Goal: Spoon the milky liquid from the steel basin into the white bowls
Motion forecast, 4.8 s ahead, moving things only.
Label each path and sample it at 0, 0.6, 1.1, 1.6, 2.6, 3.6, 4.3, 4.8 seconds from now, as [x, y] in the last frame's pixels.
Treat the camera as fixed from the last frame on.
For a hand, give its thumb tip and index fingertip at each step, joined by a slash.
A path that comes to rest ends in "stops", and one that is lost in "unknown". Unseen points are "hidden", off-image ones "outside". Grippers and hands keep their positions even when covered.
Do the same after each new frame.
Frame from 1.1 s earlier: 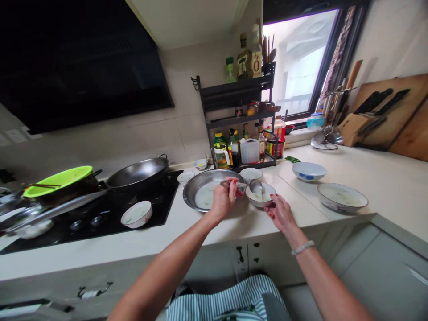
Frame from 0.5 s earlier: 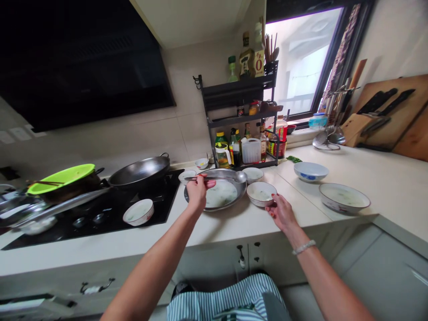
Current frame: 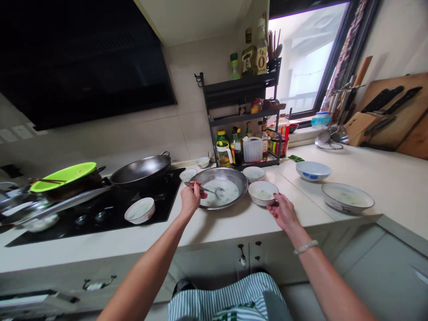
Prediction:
small steel ladle: [208, 190] [206, 190] [206, 189] [206, 189] [212, 180] [252, 192] [202, 189] [208, 191]
left hand: [197, 183]/[202, 186] [188, 184]/[194, 184] [187, 184]/[193, 184] [187, 184]/[192, 183] [194, 176]/[199, 174] [248, 202]/[252, 200] [194, 184]/[198, 186] [191, 185]/[197, 185]

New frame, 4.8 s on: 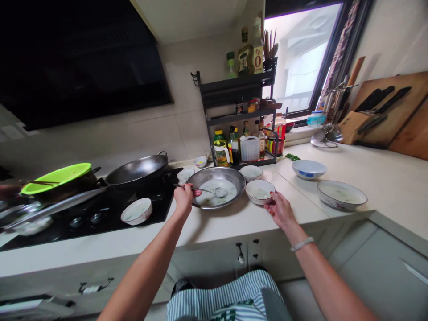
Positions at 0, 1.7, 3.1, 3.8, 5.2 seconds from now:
small steel ladle: [205, 191] hidden [238, 179] [231, 179] [206, 186]

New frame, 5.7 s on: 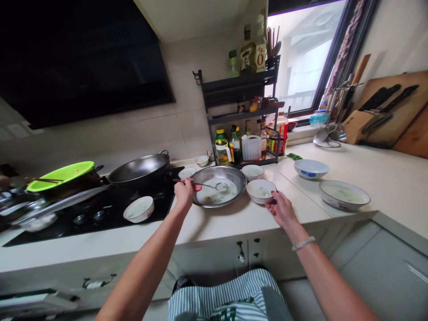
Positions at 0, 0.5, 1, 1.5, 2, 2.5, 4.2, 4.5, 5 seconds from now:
small steel ladle: [206, 185] [206, 185] [210, 178] [240, 179] [232, 177] [203, 188] hidden [205, 185] [211, 177]
left hand: [189, 180]/[194, 180] [188, 181]/[194, 180] [192, 173]/[198, 170] [226, 168]/[232, 171] [216, 173]/[222, 174] [195, 182]/[199, 184] unknown

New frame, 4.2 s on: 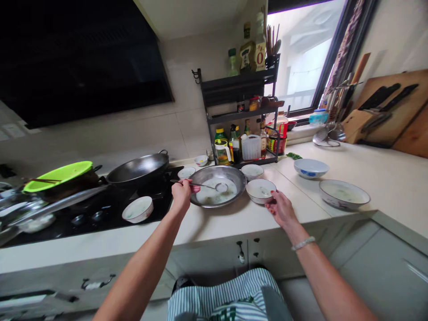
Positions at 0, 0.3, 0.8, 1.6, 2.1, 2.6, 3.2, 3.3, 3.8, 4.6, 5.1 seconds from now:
small steel ladle: hidden [205, 185] [210, 177] [245, 183] [202, 182] [204, 186] [203, 186] [203, 187] [204, 184] [206, 184] [205, 181]

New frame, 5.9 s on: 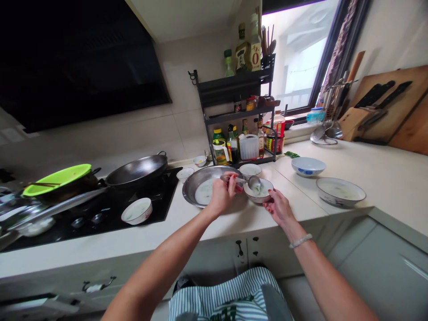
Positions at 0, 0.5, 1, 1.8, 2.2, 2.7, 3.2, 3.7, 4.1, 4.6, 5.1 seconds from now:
small steel ladle: [241, 180] [218, 177] [203, 188] [202, 189] [202, 188] [208, 181] [235, 179] [232, 178] [205, 181] [202, 187] [201, 187]
left hand: [235, 176]/[240, 177] [201, 173]/[207, 173] [192, 183]/[196, 184] [185, 184]/[190, 184] [185, 184]/[190, 183] [191, 177]/[195, 175] [220, 169]/[226, 172] [216, 173]/[221, 175] [189, 178]/[194, 178] [190, 182]/[195, 183] [184, 184]/[189, 183]

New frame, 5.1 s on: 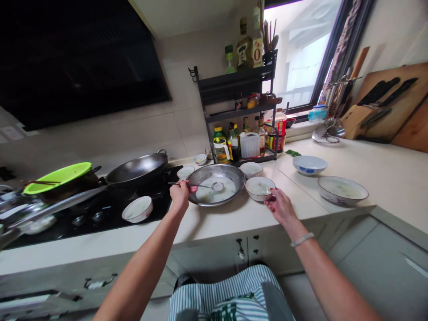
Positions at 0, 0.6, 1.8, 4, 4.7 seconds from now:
small steel ladle: [202, 185] [203, 185] [238, 178] [200, 188] [200, 187]
left hand: [184, 182]/[189, 182] [185, 182]/[190, 181] [225, 168]/[232, 172] [186, 183]/[191, 184] [182, 183]/[187, 183]

